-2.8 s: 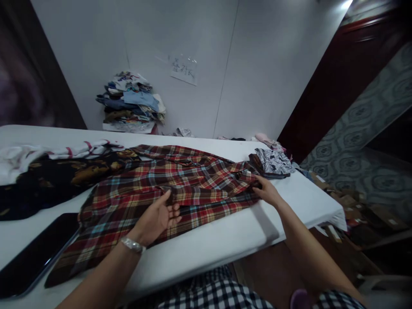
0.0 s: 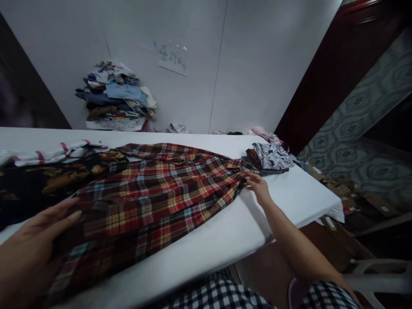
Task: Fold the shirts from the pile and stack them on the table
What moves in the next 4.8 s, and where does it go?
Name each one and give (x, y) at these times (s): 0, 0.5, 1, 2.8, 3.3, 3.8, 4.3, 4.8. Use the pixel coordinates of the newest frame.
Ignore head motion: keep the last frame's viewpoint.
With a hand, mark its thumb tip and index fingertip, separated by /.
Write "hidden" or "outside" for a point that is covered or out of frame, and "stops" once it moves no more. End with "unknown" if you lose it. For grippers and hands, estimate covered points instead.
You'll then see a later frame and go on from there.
red and brown plaid shirt: (158, 193) (154, 203) (165, 199) (187, 193) (187, 190) (172, 191) (166, 199) (167, 196)
right hand: (246, 182)/(247, 175) (242, 177)/(239, 179) (246, 187)/(242, 178) (242, 187)/(242, 184) (243, 187)/(242, 184) (248, 191)/(247, 191) (256, 200)/(252, 203) (248, 201)/(247, 193)

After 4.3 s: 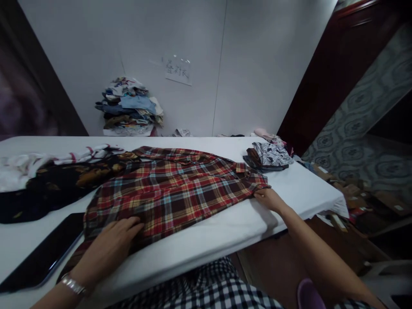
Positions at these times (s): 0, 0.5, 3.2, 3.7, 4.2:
red and brown plaid shirt: (174, 191) (175, 189) (182, 194) (187, 197) (188, 198)
left hand: (130, 236)/(144, 227) (124, 242)/(137, 239) (130, 171)/(134, 171) (123, 214)/(132, 214) (131, 230)/(136, 222)
right hand: (256, 193)/(253, 197) (249, 195)/(248, 188) unknown

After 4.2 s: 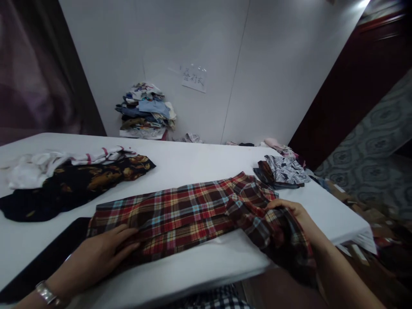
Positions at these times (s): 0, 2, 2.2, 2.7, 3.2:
red and brown plaid shirt: (196, 215) (180, 219) (190, 213) (192, 213) (212, 210)
right hand: (274, 216)/(268, 209) (242, 173)/(239, 169) (240, 188)/(234, 186) (231, 200)/(227, 201) (206, 224)/(203, 209)

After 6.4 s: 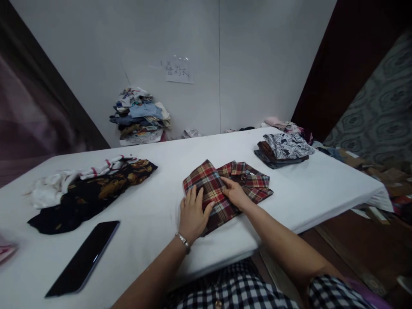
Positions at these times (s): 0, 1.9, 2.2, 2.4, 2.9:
red and brown plaid shirt: (222, 191) (208, 202) stops
left hand: (211, 203)/(202, 190) (191, 224)/(190, 214) (180, 204)/(185, 209) (189, 200)/(188, 202) (186, 196)/(184, 200)
right hand: (222, 193)/(216, 178) (235, 210)/(229, 209) (237, 200)/(232, 190) (229, 195)/(227, 188) (229, 191)/(233, 185)

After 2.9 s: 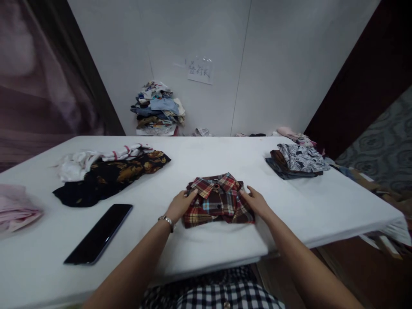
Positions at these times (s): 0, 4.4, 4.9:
left hand: (197, 191)/(194, 195) (127, 174)/(124, 176) (116, 161)/(111, 158)

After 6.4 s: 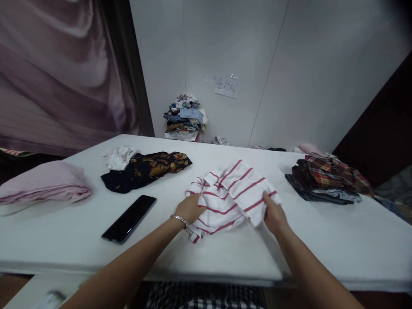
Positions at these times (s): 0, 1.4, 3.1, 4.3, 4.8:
white shirt with red stripes: (230, 197) (224, 204) (216, 208) (225, 222) (231, 210)
left hand: (205, 208)/(202, 198) (166, 187)/(168, 184) (186, 233)/(194, 232) (178, 174)/(176, 176) (186, 167)/(182, 163)
right hand: (263, 192)/(259, 188) (273, 194)/(269, 189) (264, 213)/(263, 217) (256, 176)/(255, 178) (255, 168)/(254, 165)

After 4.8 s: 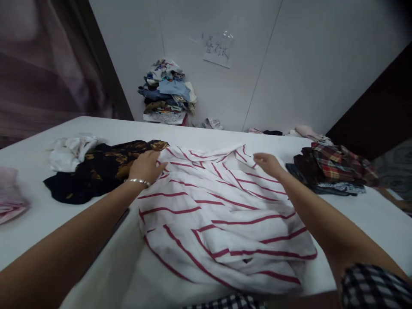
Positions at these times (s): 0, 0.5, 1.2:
left hand: (167, 164)/(161, 157) (177, 224)/(183, 210) (156, 236)/(164, 235)
right hand: (254, 161)/(252, 157) (272, 155)/(269, 155) (278, 289)/(263, 279)

